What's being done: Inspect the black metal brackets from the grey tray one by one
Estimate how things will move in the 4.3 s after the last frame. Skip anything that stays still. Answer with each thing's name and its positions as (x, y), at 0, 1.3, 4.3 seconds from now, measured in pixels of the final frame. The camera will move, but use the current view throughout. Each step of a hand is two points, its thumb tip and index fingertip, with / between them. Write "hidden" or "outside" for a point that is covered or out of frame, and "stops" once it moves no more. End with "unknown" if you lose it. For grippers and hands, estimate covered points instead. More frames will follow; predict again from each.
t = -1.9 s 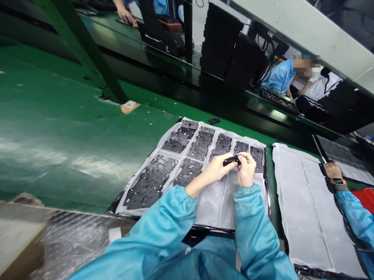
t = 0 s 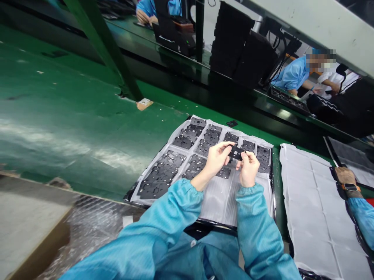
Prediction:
small black metal bracket: (237, 153) (237, 161) (239, 154)
left hand: (232, 148)/(234, 146) (229, 157)/(231, 154) (244, 158)/(244, 155)
right hand: (243, 153)/(243, 155) (251, 157)/(246, 155) unknown

